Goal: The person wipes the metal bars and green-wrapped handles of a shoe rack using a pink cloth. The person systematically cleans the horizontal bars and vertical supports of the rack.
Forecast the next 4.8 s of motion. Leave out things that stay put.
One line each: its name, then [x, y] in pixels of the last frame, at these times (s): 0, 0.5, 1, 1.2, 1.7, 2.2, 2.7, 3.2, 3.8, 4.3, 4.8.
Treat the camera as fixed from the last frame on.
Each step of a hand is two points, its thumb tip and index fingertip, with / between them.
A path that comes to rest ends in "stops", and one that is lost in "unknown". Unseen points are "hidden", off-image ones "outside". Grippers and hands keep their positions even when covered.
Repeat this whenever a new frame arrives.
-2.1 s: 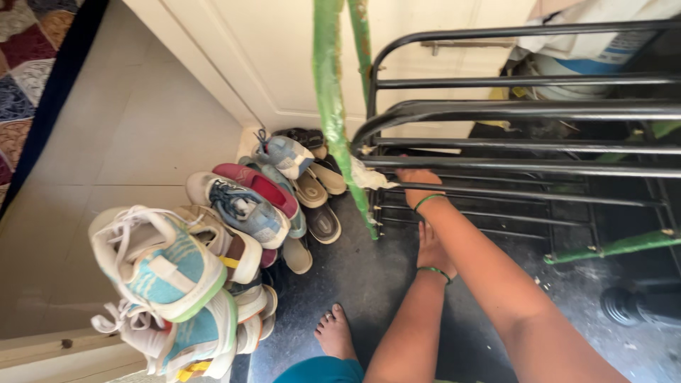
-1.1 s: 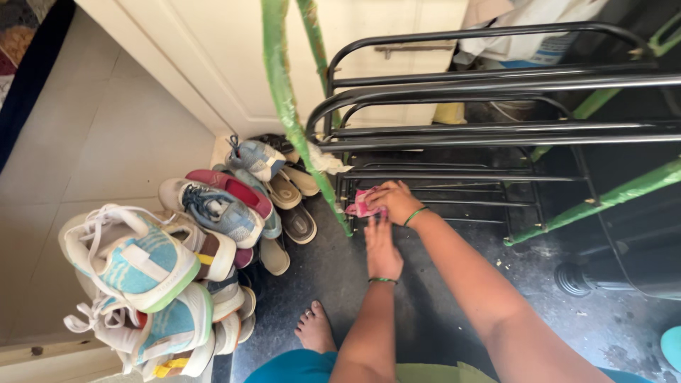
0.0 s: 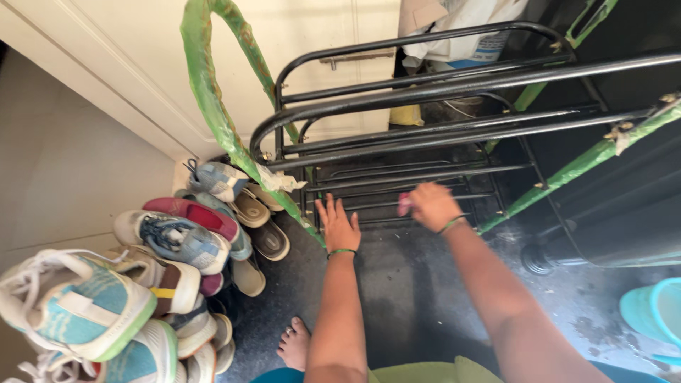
pink cloth: [405, 203] [461, 191] [473, 160] [485, 165] [459, 187] [433, 221] hidden hidden [357, 222] [434, 212] [448, 211]
left hand: [355, 213]/[337, 197] [366, 209]/[337, 197] [386, 206]/[361, 204] [385, 207]/[360, 204] [387, 206]/[363, 202] [370, 239]/[356, 219] [327, 229]/[305, 230] [325, 228]/[316, 230] [324, 226]/[309, 230] [315, 227]/[307, 232] [312, 227]/[303, 232]
right hand: [417, 212]/[414, 199] [463, 192]/[474, 178] [471, 159]/[485, 157] [478, 171]/[494, 170] [459, 196]/[467, 195] [439, 204]/[433, 206] [459, 178]/[465, 177] [390, 185]/[392, 179] [362, 233]/[364, 224] [435, 211]/[444, 215] [452, 218]/[456, 202]

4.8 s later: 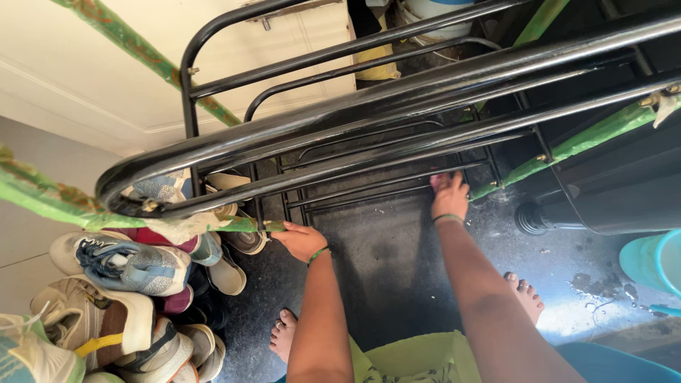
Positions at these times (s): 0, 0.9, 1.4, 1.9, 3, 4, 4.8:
pink cloth: [437, 182] [516, 166] outside [503, 205] [515, 179] [505, 176] [479, 213]
left hand: [286, 222]/[278, 227] [375, 213]/[345, 205] outside outside/[470, 20] outside/[478, 2] [494, 15]/outside [500, 11]/outside
right hand: [442, 188]/[445, 170] [530, 171]/[524, 153] outside [508, 192]/[511, 174] [521, 173]/[535, 159] [517, 171]/[519, 159] [493, 201]/[486, 198]

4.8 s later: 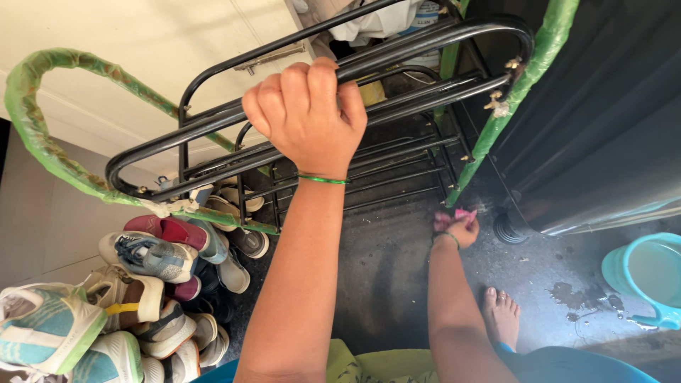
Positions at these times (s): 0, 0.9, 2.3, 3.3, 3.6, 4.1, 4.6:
pink cloth: [452, 220] [487, 98] [276, 195] [350, 234] [339, 232] [371, 200] [504, 73]
left hand: [334, 76]/[329, 65] [359, 158]/[322, 116] [233, 184]/[213, 174] [237, 182]/[237, 175] [237, 185]/[236, 180] [220, 196]/[188, 192] [225, 178]/[173, 157]
right hand: [464, 209]/[458, 207] [513, 60]/[536, 24] [267, 226]/[254, 218] [326, 252]/[324, 243] [307, 247]/[306, 234] [336, 219]/[344, 214] [519, 98]/[513, 60]

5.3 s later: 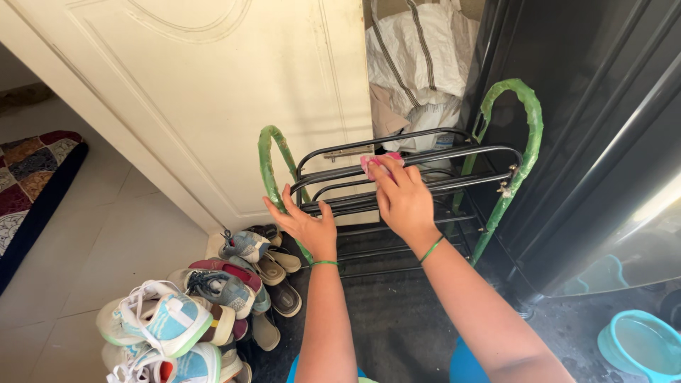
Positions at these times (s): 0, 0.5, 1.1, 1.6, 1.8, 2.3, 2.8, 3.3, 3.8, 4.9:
pink cloth: [380, 163] [517, 161] [400, 175] [303, 187] [308, 200] [405, 193] [490, 174] [443, 183] [548, 178] [560, 274]
black metal shoe rack with green handles: [394, 197] [394, 197] [394, 197] [394, 197] [394, 197] [394, 197] [394, 197] [394, 197] [397, 197] [411, 237]
left hand: [323, 202]/[285, 184] [323, 200]/[288, 184] [327, 210]/[293, 196] [329, 215]/[284, 204] [326, 217]/[279, 203] [310, 218]/[269, 202] [307, 217]/[264, 201] [304, 216]/[263, 198] [309, 216]/[273, 204] [284, 191]/[252, 184]
right hand: [386, 184]/[375, 163] [522, 162]/[526, 152] [369, 179]/[374, 179] [299, 215]/[289, 193] [315, 222]/[296, 203] [417, 203]/[405, 192] [488, 187]/[488, 173] [451, 192]/[437, 184] [554, 168]/[568, 150] [563, 240]/[577, 242]

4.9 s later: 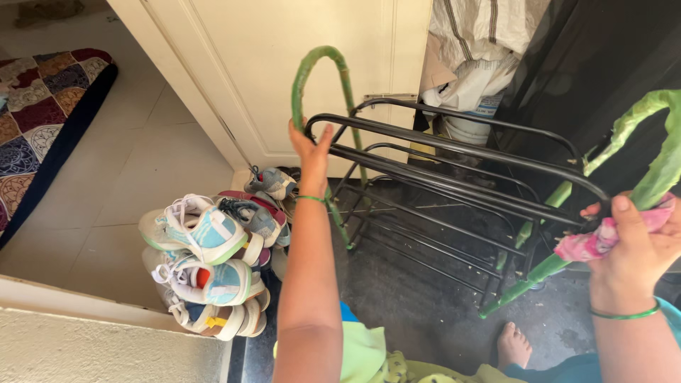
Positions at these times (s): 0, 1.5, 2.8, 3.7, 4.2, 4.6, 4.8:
pink cloth: [606, 234] [543, 236] [411, 224] [559, 151] [571, 170] [565, 166] [578, 159]
black metal shoe rack with green handles: [447, 191] [455, 213] [435, 147] [430, 149] [435, 159] stops
left hand: [329, 127]/[297, 117] [399, 216]/[392, 192] [358, 161]/[334, 156] [313, 139]/[311, 137] [320, 136]/[319, 136] [322, 142]/[321, 143] [327, 144]/[303, 140]
right hand: [619, 201]/[633, 204] [525, 233]/[518, 221] [402, 190]/[411, 189] [566, 120]/[572, 125] [581, 145]/[588, 151] [575, 141]/[579, 142] [579, 146]/[607, 135]

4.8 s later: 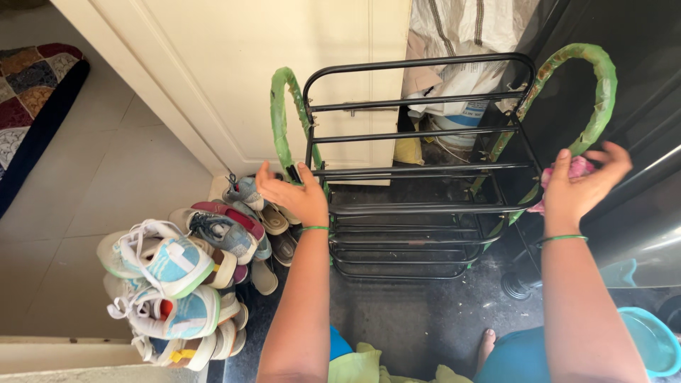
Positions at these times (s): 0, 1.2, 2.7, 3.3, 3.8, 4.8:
pink cloth: [564, 176] [390, 63] hidden [392, 111] [505, 97] [380, 145]
left hand: [298, 166]/[271, 163] [413, 223]/[382, 168] [410, 228]/[397, 168] [411, 227]/[384, 170] stops
right hand: [565, 161]/[594, 151] [388, 63]/[387, 54] [324, 110]/[314, 79] [394, 120]/[389, 111] [498, 110]/[500, 97] [386, 154]/[379, 142]

